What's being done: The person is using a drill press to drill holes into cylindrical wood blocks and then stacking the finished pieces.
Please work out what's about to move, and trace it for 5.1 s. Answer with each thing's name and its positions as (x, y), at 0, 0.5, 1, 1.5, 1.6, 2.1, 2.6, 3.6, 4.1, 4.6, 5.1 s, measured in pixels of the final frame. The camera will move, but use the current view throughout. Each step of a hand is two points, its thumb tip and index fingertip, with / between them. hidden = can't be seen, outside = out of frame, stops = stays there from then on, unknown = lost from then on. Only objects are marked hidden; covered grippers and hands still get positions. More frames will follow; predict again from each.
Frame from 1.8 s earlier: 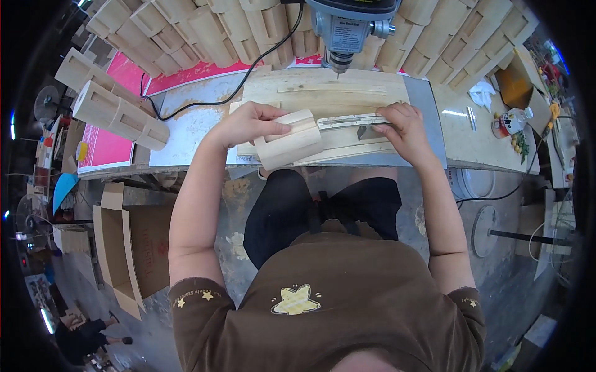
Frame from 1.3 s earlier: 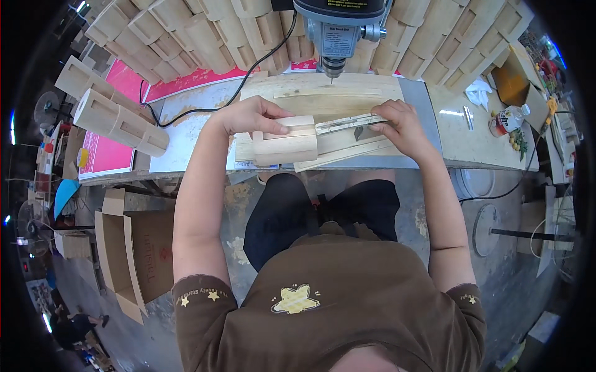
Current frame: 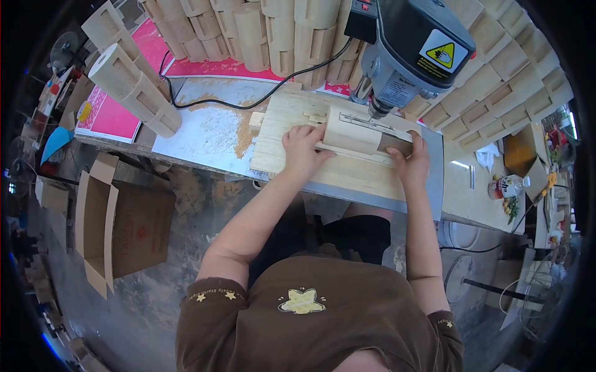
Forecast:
slotted cylindrical wood block: (354, 132) (349, 129) (347, 130) (347, 130) (347, 130) (363, 135) (372, 133) (369, 126) (283, 141) (303, 156) (354, 158)
wooden drilling jig: (387, 147) (390, 147) (388, 146) (386, 146) (387, 146) (401, 151) (402, 149) (400, 140) (374, 158) (365, 168) (388, 172)
drill press feed lever with red knob: (471, 54) (471, 54) (438, 108) (426, 118) (438, 113) (458, 78) (432, 117) (472, 58) stops
left hand: (330, 154)/(323, 123) (320, 154)/(318, 129) (323, 152)/(316, 137) (322, 151)/(318, 134) (322, 153)/(319, 130) (340, 154)/(340, 131) (346, 156)/(342, 133) (351, 150)/(346, 126) (272, 151)/(259, 148) (288, 136)/(284, 151) (331, 154)/(323, 150)
right hand: (389, 148)/(407, 130) (475, 44)/(477, 39) (440, 122)/(442, 141) (415, 138)/(412, 138) (440, 127)/(436, 133) (468, 49)/(466, 61) (419, 140)/(410, 139) (410, 131)/(414, 113) (406, 163)/(412, 150) (387, 166)/(394, 154) (390, 172)/(398, 156)

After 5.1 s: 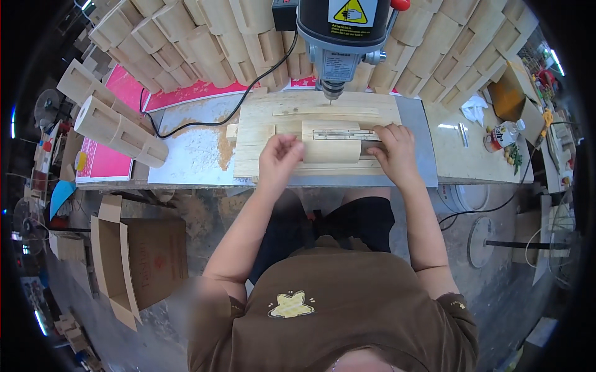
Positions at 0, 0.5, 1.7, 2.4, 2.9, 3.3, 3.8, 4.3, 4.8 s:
slotted cylindrical wood block: (332, 144) (323, 118) (318, 119) (339, 120) (339, 119) (312, 124) (316, 122) (306, 133) (253, 157)
wooden drilling jig: (369, 150) (358, 124) (360, 125) (381, 126) (379, 125) (335, 147) (358, 126) (343, 140) (341, 147)
drill press feed lever with red knob: (396, 11) (396, 11) (382, 80) (399, 12) (393, 71) (404, 79) (407, 6) (401, 5) (401, 5)
left hand: (305, 146)/(299, 144) (311, 148)/(298, 121) (303, 144)/(295, 126) (325, 146)/(313, 120) (326, 144)/(314, 123) (312, 146)/(304, 132) (311, 145)/(303, 131) (291, 150)/(283, 136) (231, 145)/(232, 158)
right hand: (372, 149)/(375, 131) (358, 125)/(361, 105) (380, 111)/(378, 107) outside (394, 102)/(393, 106) (370, 108)/(375, 105) (383, 14)/(380, 17) (351, 138)/(355, 117) (371, 142)/(371, 125)

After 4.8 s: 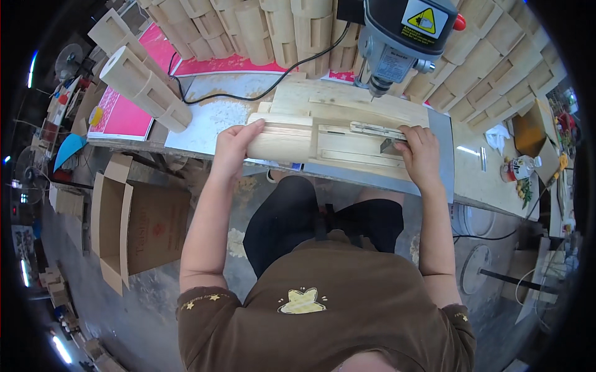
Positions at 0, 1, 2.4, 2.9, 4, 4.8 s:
slotted cylindrical wood block: (280, 139) (360, 135) (348, 116) (348, 117) (368, 121) (358, 125)
wooden drilling jig: (368, 146) (392, 145) (390, 127) (390, 128) (400, 131) (395, 135)
drill press feed lever with red knob: (457, 24) (457, 24) (433, 82) (431, 87) (425, 93) (453, 24)
left hand: (261, 122)/(258, 136) (342, 164)/(333, 131) (324, 139)/(326, 114) (325, 137)/(323, 122) (342, 138)/(342, 122) (342, 139)/(339, 122)
right hand: (397, 146)/(400, 130) (391, 142)/(396, 120) (437, 101)/(437, 102) (431, 105)/(429, 105) (415, 117)/(414, 114) (397, 134)/(404, 121)

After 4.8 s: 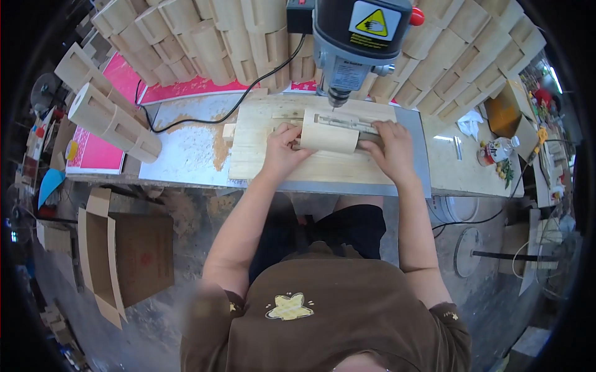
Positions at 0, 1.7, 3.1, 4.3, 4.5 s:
slotted cylindrical wood block: (330, 133) (79, 77) (85, 77) (87, 69) (85, 75)
wooden drilling jig: (367, 139) (347, 160) (356, 157) (355, 148) (350, 151)
left hand: (313, 150)/(309, 133) (68, 73)/(59, 75) (155, 133)/(128, 134) stops
right hand: (368, 139)/(375, 124) (378, 163)/(384, 150) (385, 161)/(390, 149) (383, 153)/(389, 139) (381, 158)/(388, 143)

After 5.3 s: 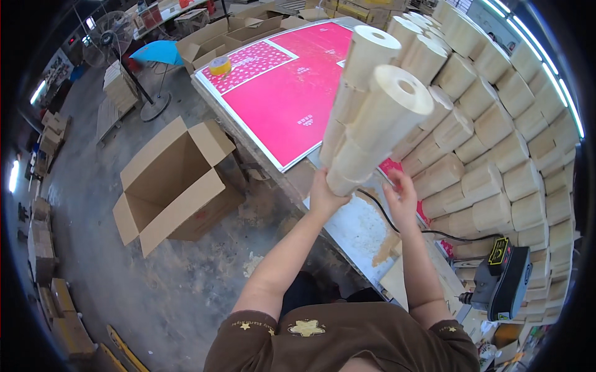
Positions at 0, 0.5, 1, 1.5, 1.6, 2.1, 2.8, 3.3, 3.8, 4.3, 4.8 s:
slotted cylindrical wood block: (396, 102) (387, 139) (272, 69) (275, 5) outside stops
slotted cylindrical wood block: (371, 139) (354, 165) (272, 125) (271, 34) (273, 24) (277, 16) (275, 21) stops
slotted cylindrical wood block: (352, 165) (333, 180) (296, 107) (269, 58) (272, 49) (276, 36) (274, 44) stops
slotted cylindrical wood block: (340, 183) (319, 189) (289, 126) (265, 79) (270, 69) (275, 51) (276, 62) stops
slotted cylindrical wood block: (371, 56) (371, 56) (371, 56) (371, 56) (371, 56) (371, 56) (371, 56) (371, 56) (371, 56) (367, 51) (339, 11)
left hand: (349, 193)/(329, 167) (331, 202)/(316, 172) (288, 168)/(275, 146) (278, 94)/(278, 75) (278, 81)/(280, 65) (281, 59)/(282, 44) (278, 67)/(280, 56) (274, 59)/(271, 47) (338, 60)/(339, 21) (371, 89)/(352, 33) (352, 62)/(339, 15)
right hand: (380, 192)/(387, 175) (333, 201)/(343, 169) (267, 150)/(285, 108) (261, 52)/(284, 36) (262, 41)/(285, 28) (270, 29)/(289, 20) (268, 32)/(285, 23) (239, 142)/(242, 138) (332, 183)/(363, 168) (316, 161)/(340, 143) (318, 119)/(330, 110)

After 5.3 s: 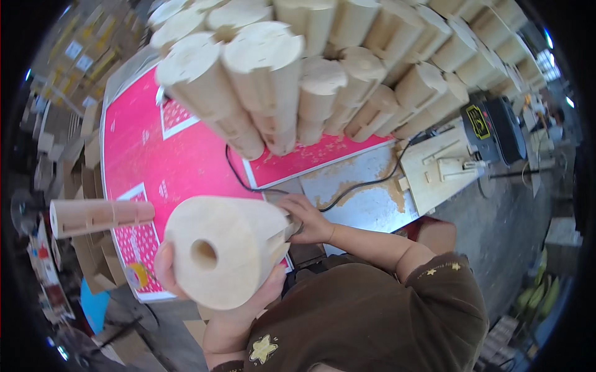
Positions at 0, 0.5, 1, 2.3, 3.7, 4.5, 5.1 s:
slotted cylindrical wood block: (219, 251) (113, 203) (81, 161) (174, 260) (119, 197) (122, 201) (124, 204)
slotted cylindrical wood block: (267, 232) hidden hidden (131, 250) (131, 250) (131, 250) (163, 221)
slotted cylindrical wood block: (283, 227) hidden hidden (199, 200) (147, 158) (97, 226) (99, 187)
slotted cylindrical wood block: (293, 224) (214, 213) (155, 201) (147, 189) (158, 196) stops
left hand: (287, 274)/(167, 237) (167, 245)/(47, 222) (84, 186)/(53, 175) (182, 264)/(172, 262) (139, 187)/(122, 187) (109, 233)/(89, 227) (153, 228)/(152, 237)
right hand: (286, 236)/(279, 203) (217, 219)/(202, 187) (157, 208)/(144, 185) (153, 194)/(143, 173) (159, 173)/(158, 134) (125, 235)/(109, 198) (109, 205)/(101, 170)

